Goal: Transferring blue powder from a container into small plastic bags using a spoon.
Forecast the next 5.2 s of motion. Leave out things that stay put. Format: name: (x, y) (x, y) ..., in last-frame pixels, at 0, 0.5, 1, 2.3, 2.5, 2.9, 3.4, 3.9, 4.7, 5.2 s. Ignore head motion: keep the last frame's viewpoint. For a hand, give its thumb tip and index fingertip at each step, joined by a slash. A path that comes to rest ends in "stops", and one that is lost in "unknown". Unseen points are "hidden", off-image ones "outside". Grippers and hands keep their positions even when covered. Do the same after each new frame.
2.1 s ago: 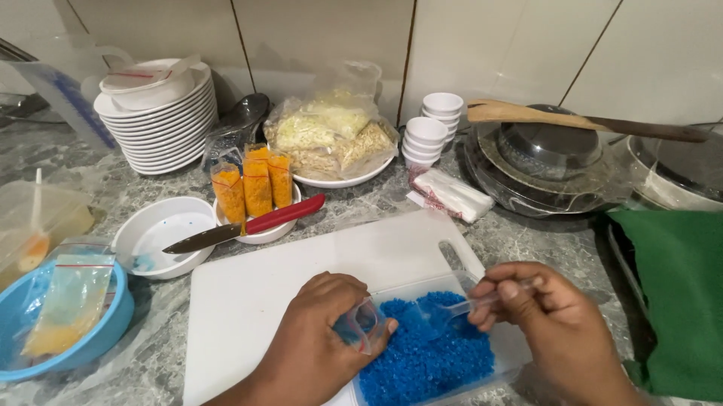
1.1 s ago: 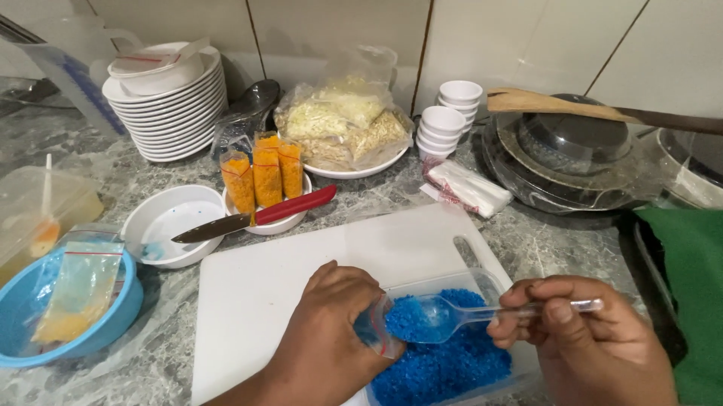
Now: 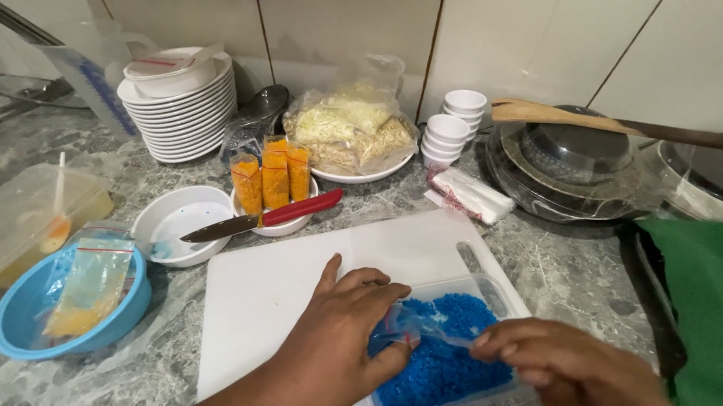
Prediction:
clear plastic spoon: (463, 343) (511, 314) (483, 317) (532, 304) (532, 300) (520, 298) (519, 307) stops
small zip bag with blue powder: (393, 328) (388, 317) (371, 312) (373, 317) (372, 316) (378, 319) (376, 315) (373, 297) (472, 316) (332, 287)
left hand: (409, 347)/(408, 290) (405, 334)/(389, 287) (393, 334)/(376, 284) (398, 339)/(383, 297) (390, 349)/(378, 282) (377, 310)/(367, 306) (370, 294)/(368, 302) (364, 286)/(359, 289) (362, 287)/(367, 287) (361, 298)/(339, 245)
right hand: (522, 378)/(501, 343) (596, 327)/(580, 310) (503, 330)/(485, 319) (569, 290)/(548, 286) (565, 284)/(550, 276) (533, 284)/(531, 260) (555, 281)/(561, 255) (407, 312)/(408, 319) (512, 312)/(516, 325) (358, 292)/(364, 317)

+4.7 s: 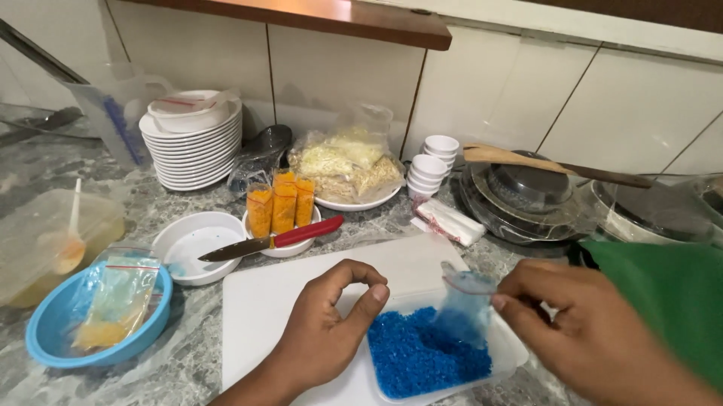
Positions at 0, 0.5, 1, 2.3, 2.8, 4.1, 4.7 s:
clear plastic spoon: (497, 303) (497, 303) (497, 303) (488, 306) (489, 302) (452, 318) (433, 329)
small zip bag with blue powder: (464, 307) (354, 287) (346, 282) (379, 321) (379, 318) (384, 327) (389, 327)
left hand: (381, 285)/(381, 288) (378, 295)/(357, 254) (372, 288)/(352, 281) (407, 321)/(388, 321) (407, 318)/(388, 316) (402, 349)/(392, 311) (391, 342)/(398, 318)
right hand: (494, 301)/(497, 312) (377, 290)/(381, 310) (354, 304)/(368, 315) (496, 289)/(486, 285) (517, 278)/(504, 267) (478, 312)/(471, 299) (461, 342)/(441, 324)

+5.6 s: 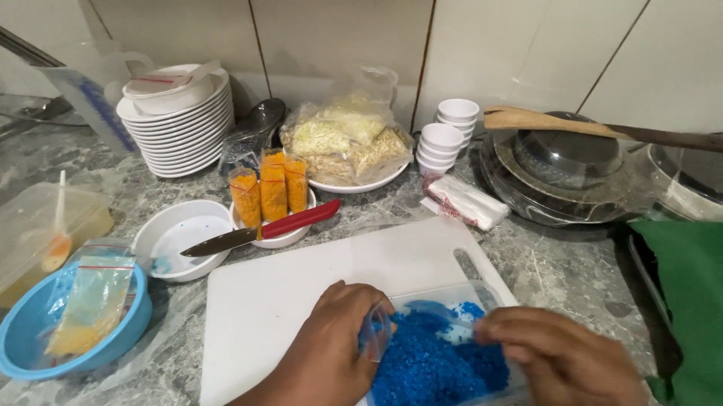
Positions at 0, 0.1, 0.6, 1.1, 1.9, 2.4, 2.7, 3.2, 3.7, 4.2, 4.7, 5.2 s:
clear plastic spoon: (474, 328) (450, 335) (485, 339) (468, 354) (471, 363) (475, 367) (474, 366) (484, 362) (472, 354) (483, 360) (474, 352) (487, 361)
left hand: (377, 342)/(391, 317) (370, 338)/(388, 310) (391, 334)/(382, 317) (384, 350)/(388, 315) (382, 350)/(387, 317) (384, 354)/(389, 315) stops
right hand: (505, 354)/(479, 333) (471, 360)/(453, 347) (564, 375)/(530, 345) (524, 393)/(493, 367) (528, 399)/(497, 376) (542, 405)/(504, 380) (538, 404)/(505, 379) (550, 404)/(516, 378) (539, 400)/(506, 372) (562, 393)/(523, 372) (539, 382)/(507, 365) (562, 391)/(525, 370)

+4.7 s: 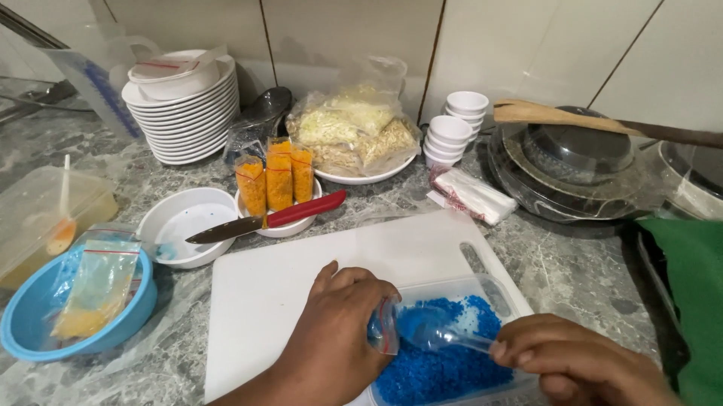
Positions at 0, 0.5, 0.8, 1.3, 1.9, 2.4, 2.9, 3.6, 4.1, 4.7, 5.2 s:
clear plastic spoon: (481, 343) (495, 352) (488, 349) (492, 343) (507, 333) (520, 322) (500, 303) (508, 295) (482, 300) (410, 310) (411, 315)
small zip bag with blue powder: (384, 327) (385, 327) (385, 327) (385, 328) (373, 313) (370, 311) (371, 316) (376, 315) stops
left hand: (388, 344)/(398, 307) (390, 345)/(397, 308) (389, 346)/(397, 306) (388, 345)/(397, 310) (397, 315)/(380, 305) (406, 321)/(380, 312) (396, 317)/(376, 311) (402, 318)/(382, 310) (390, 332)/(385, 307) (397, 331)/(381, 312) (391, 334)/(371, 328)
right hand: (547, 374)/(514, 356) (571, 383)/(533, 362) (559, 377)/(527, 361) (568, 361)/(530, 343) (564, 332)/(532, 327) (558, 311)/(543, 303) (518, 289)/(502, 284) (560, 270)/(543, 265) (534, 289)/(518, 277) (429, 307)/(415, 296) (430, 313)/(420, 301)

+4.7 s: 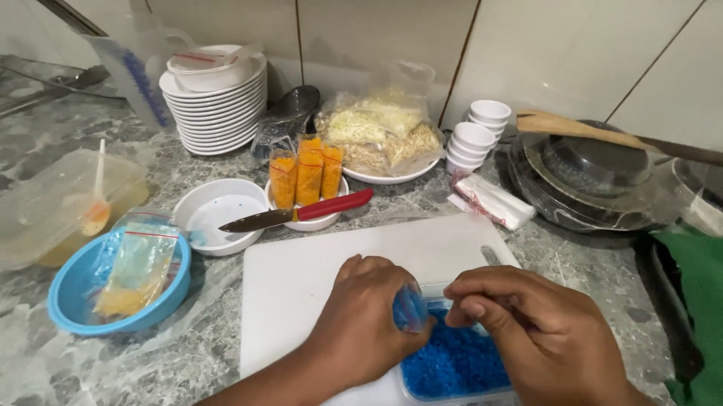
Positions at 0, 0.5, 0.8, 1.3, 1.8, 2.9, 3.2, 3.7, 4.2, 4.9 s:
clear plastic spoon: (450, 302) (454, 307) (468, 315) (534, 298) (519, 318) (575, 321) (579, 313) (559, 314) (566, 308) (544, 305)
left hand: (428, 325)/(412, 306) (423, 327)/(403, 320) (427, 327)/(408, 320) (419, 328)/(410, 311) (416, 324)/(409, 317) (416, 320)/(405, 314) (417, 323)/(405, 313) (411, 321)/(403, 313) (430, 311)/(408, 310) (429, 317)/(412, 314)
right hand: (469, 300)/(454, 290) (475, 304)/(461, 294) (504, 318)/(483, 310) (567, 300)/(556, 294) (551, 332)/(530, 319) (600, 305)/(578, 298) (603, 287)/(581, 282) (583, 283)/(565, 286) (604, 283)/(585, 282) (560, 287)/(543, 283)

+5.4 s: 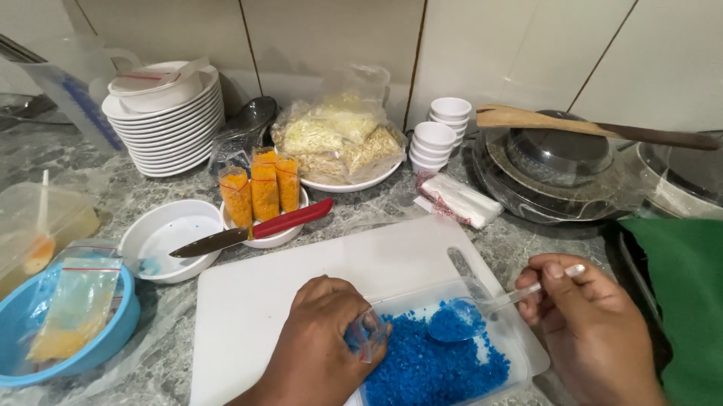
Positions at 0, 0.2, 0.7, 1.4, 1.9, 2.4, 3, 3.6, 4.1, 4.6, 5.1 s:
clear plastic spoon: (505, 300) (493, 301) (442, 321) (420, 351) (461, 336) (481, 327) (459, 327) (480, 316) (450, 342) (457, 357) (484, 326)
small zip bag with blue powder: (367, 334) (366, 334) (365, 333) (367, 334) (366, 333) (362, 330) (351, 318) (355, 330) stops
left hand: (390, 331)/(367, 332) (383, 336)/(366, 332) (378, 347)/(360, 337) (378, 341)/(363, 331) (386, 333)/(367, 330) (384, 329)/(364, 330) (384, 322)/(364, 308) (369, 346)/(375, 312) (367, 350)/(383, 295) (364, 353)/(383, 297) (376, 332)/(368, 318)
right hand: (549, 272)/(533, 268) (547, 279)/(531, 278) (478, 319)/(466, 321) (465, 397)/(434, 369) (528, 376)/(501, 347) (512, 310)/(496, 304) (487, 329)/(473, 311) (518, 317)/(506, 308) (497, 364)/(475, 353) (508, 376)/(486, 372) (510, 314)/(492, 312)

